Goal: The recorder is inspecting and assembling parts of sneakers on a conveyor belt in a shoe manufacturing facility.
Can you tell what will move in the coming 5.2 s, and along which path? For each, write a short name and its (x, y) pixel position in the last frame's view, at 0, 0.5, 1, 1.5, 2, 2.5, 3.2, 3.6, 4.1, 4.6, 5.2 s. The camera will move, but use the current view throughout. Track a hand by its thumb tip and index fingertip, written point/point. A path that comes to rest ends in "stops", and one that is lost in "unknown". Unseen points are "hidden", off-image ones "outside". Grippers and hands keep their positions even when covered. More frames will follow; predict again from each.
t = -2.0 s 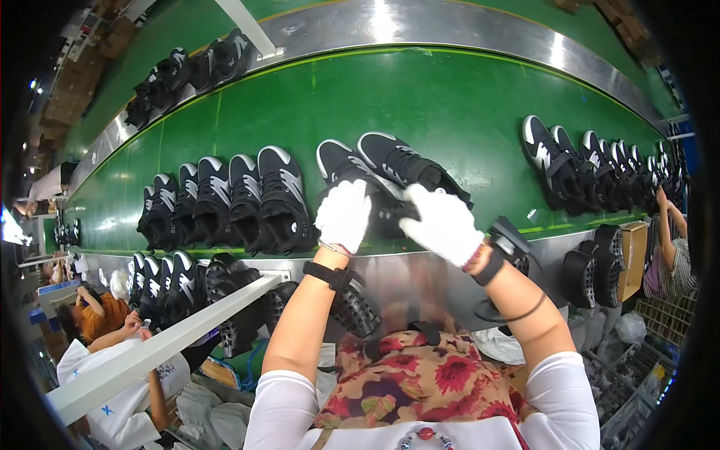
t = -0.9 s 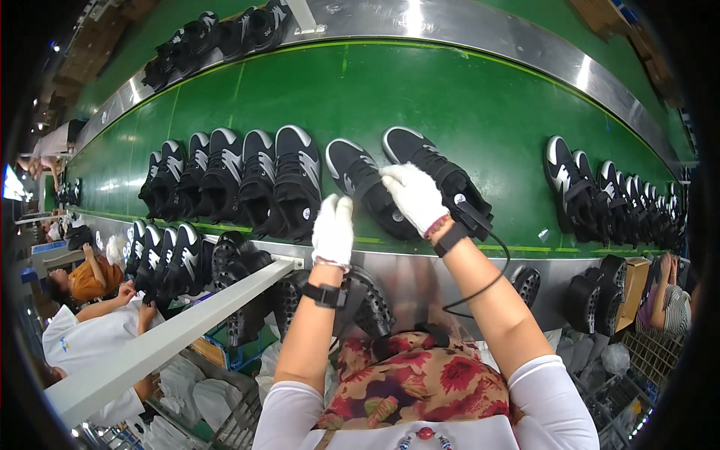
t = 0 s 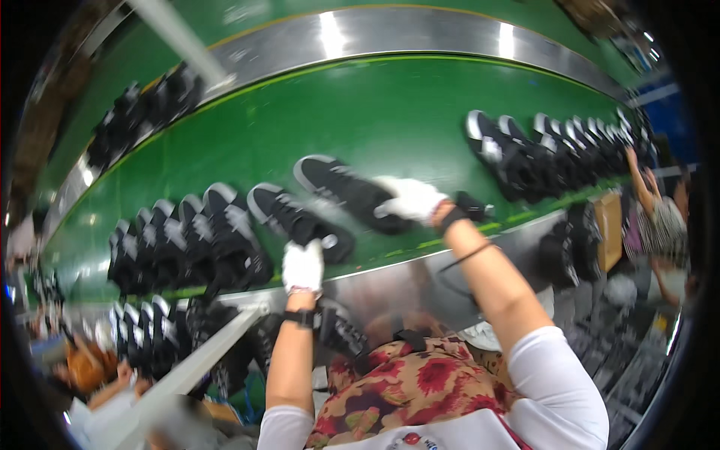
black and grey sneaker: (298, 222) (262, 225) stops
black and grey sneaker: (349, 192) (298, 214) stops
black and grey sneaker: (497, 155) (497, 155) (470, 154) (376, 195) (382, 190) (356, 188) stops
black and grey sneaker: (526, 155) (526, 155) (506, 161) (422, 190) (422, 190) (422, 190) (417, 177) (402, 177) (409, 191) (405, 195) (406, 189)
black perforated shoe insert: (492, 269) (492, 269) (492, 269) (492, 269) (493, 271) (450, 270) (434, 219) (421, 206) hidden hidden hidden
black perforated shoe insert: (342, 330) (342, 330) (342, 330) (342, 330) (342, 330) (342, 330) hidden hidden hidden hidden (353, 320)
left hand: (317, 240)/(300, 248) (275, 256)/(257, 241) (386, 241)/(374, 221) (389, 222)/(357, 198) (385, 221)/(365, 208) (431, 238)/(442, 241) (425, 200)/(424, 186) (419, 211)/(420, 197) (406, 222)/(405, 202) (406, 221)/(394, 203) (332, 290)/(307, 280)
right hand: (383, 210)/(378, 182) (483, 154)/(484, 149) (486, 176)/(487, 168) (528, 243)/(525, 233) (498, 299)/(498, 292) (460, 291)/(471, 262) (449, 217)/(450, 208) (416, 221)/(433, 198) (443, 187)/(439, 185) (426, 207)/(425, 208) (382, 330)/(375, 323)

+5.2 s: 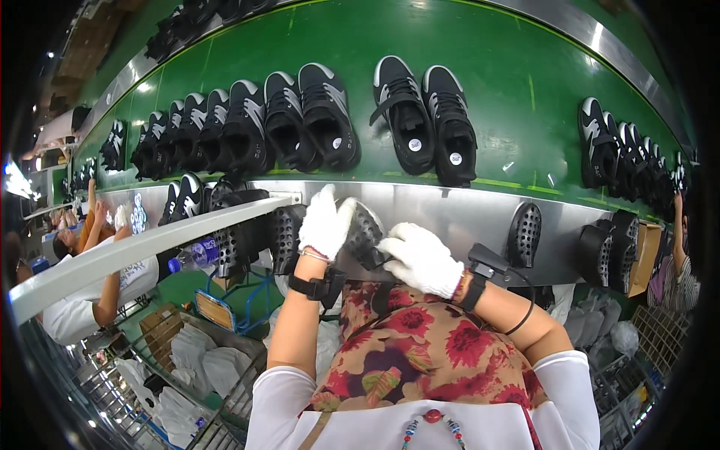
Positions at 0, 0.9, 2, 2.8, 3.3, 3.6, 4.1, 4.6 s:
black and grey sneaker: (404, 115) (404, 115) (389, 104) (398, 118) (401, 120) (377, 117) (380, 107) (380, 107)
black and grey sneaker: (450, 124) (450, 124) (450, 124) (450, 124) (450, 124) (429, 98) (423, 104) (423, 104)
black and grey sneaker: (597, 143) (597, 143) (597, 143) (597, 143) (597, 143) (597, 143) (580, 142) (546, 131)
black and grey sneaker: (614, 152) (614, 152) (614, 152) (614, 152) (614, 152) (614, 152) (601, 142) (573, 140)
black perforated shoe insert: (363, 235) (420, 190) (423, 127) hidden hidden hidden hidden hidden
left hand: (351, 201)/(329, 187) (376, 156)/(372, 154) (407, 134)/(401, 116) (378, 144)/(379, 146) (403, 156)/(378, 151) (365, 140)/(343, 129) (355, 152)/(346, 133) (457, 160)/(452, 143)
right hand: (392, 259)/(386, 248) (426, 217)/(440, 179) (423, 129)/(430, 130) (415, 115)/(412, 111) (514, 129)/(513, 105) (440, 133)/(442, 127) (595, 167)/(607, 152) (558, 152)/(558, 140)

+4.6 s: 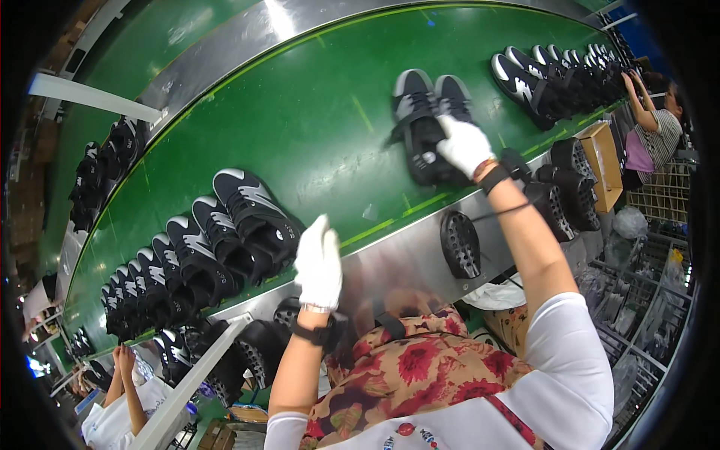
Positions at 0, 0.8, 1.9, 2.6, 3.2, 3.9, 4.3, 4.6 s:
black and grey sneaker: (419, 126) (292, 180) stops
black and grey sneaker: (456, 112) (390, 163) (372, 157) (358, 153) (360, 152) (353, 157) (342, 157) (358, 174)
black perforated shoe insert: (460, 244) (462, 240) (449, 213) (423, 230) (411, 225) (405, 229) (403, 229) (397, 228)
left hand: (328, 234)/(319, 217) (373, 247)/(361, 232) (405, 199)/(400, 183) (400, 176)/(393, 173) (378, 172)/(387, 153) (397, 174)/(382, 164) (383, 174)/(375, 166) (351, 126)/(353, 140)
right hand: (444, 139)/(439, 124) (476, 273)/(470, 261) (451, 242)/(464, 216) (437, 254)/(438, 231) (432, 253)/(434, 229) (425, 255)/(426, 224) (418, 257)/(423, 236) (413, 257)/(417, 234)

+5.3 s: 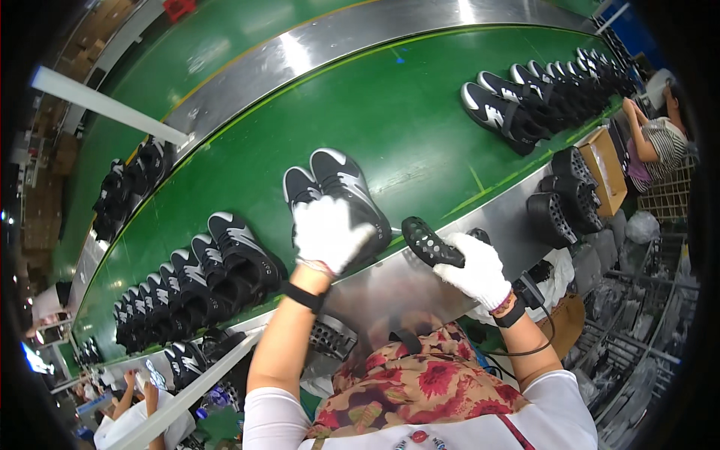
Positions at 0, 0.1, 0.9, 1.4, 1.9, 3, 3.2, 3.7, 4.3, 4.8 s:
black and grey sneaker: (304, 197) (304, 197) (304, 197) (304, 197) (304, 197) (304, 197) (304, 197) (266, 248) (266, 235) (259, 245)
black and grey sneaker: (350, 197) (343, 197) (336, 196) (341, 204) (339, 206) (334, 199) stops
black perforated shoe insert: (431, 244) (414, 246) (366, 226) hidden hidden hidden hidden hidden hidden hidden
black perforated shoe insert: (332, 336) (332, 336) (332, 336) hidden hidden (330, 338) (311, 339) (357, 275) (315, 255) hidden
left hand: (363, 225)/(338, 211) (361, 225)/(339, 203) (347, 216)/(341, 211) (342, 239)/(320, 220) (338, 232)/(329, 220) (315, 312)/(299, 309) (290, 314)/(290, 306) (304, 261)/(291, 247) (307, 239)/(298, 231) (305, 255)/(300, 247)
right hand: (439, 268)/(445, 246) (428, 270)/(432, 244) (362, 224)/(371, 198) (375, 197)/(372, 185) (366, 204)/(364, 202) (361, 347)/(349, 340) (350, 359)/(336, 333) (377, 281)/(378, 250) (312, 247)/(318, 232) (288, 225)/(283, 228)

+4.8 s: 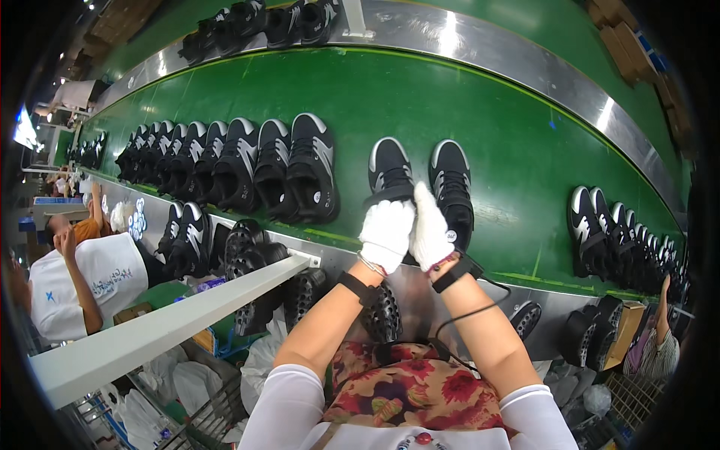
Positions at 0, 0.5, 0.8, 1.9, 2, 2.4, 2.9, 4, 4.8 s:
black and grey sneaker: (390, 183) (392, 194) (388, 195) hidden hidden (453, 210) hidden hidden hidden
black and grey sneaker: (586, 232) (586, 232) (586, 232) (558, 218) (547, 217) (468, 217) (467, 215) (464, 205) (464, 205)
black and grey sneaker: (605, 233) (605, 233) (605, 233) (583, 220) (573, 219) (492, 207) (492, 207) (502, 207) (491, 198)
black perforated shoe insert: (524, 319) (524, 319) (524, 319) (524, 319) (524, 319) (524, 319) (509, 318) (550, 279) (504, 240)
left hand: (406, 220)/(406, 210) (356, 206)/(352, 203) (368, 216)/(370, 216) (405, 232)/(407, 216) (423, 238)/(425, 222) (478, 245)/(445, 208) (457, 234)/(449, 197) (530, 260)/(532, 244) (505, 226)/(505, 214)
right hand: (416, 185)/(403, 182) (405, 193)/(404, 186) (399, 194)/(398, 188) (572, 236)/(573, 216) (557, 237)/(559, 217) (536, 262)/(538, 246) (499, 341)/(504, 329) (542, 299)/(554, 292) (511, 232)/(517, 228)

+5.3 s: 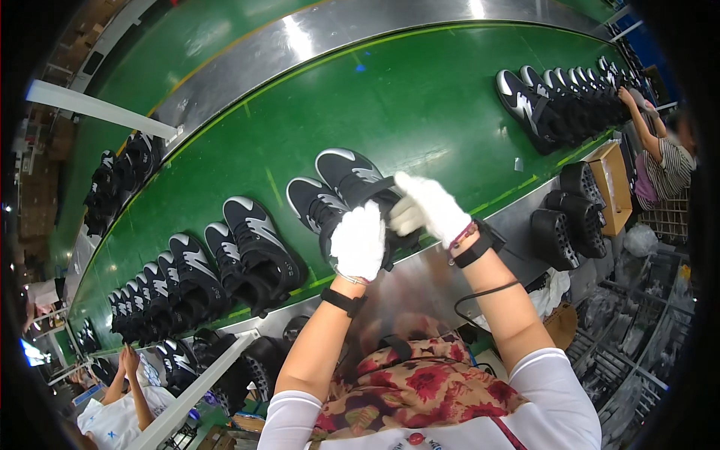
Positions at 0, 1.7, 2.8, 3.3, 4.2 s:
black perforated shoe insert: hidden (297, 376) (336, 241) hidden hidden
left hand: (379, 221)/(372, 205) (285, 326)/(287, 313) (340, 228)/(333, 221) (334, 232)/(329, 227) (319, 245)/(324, 245)
right hand: (399, 173)/(394, 183) (354, 368)/(339, 358) (349, 247)/(355, 217) (336, 214)/(337, 213) (335, 212)/(333, 207)

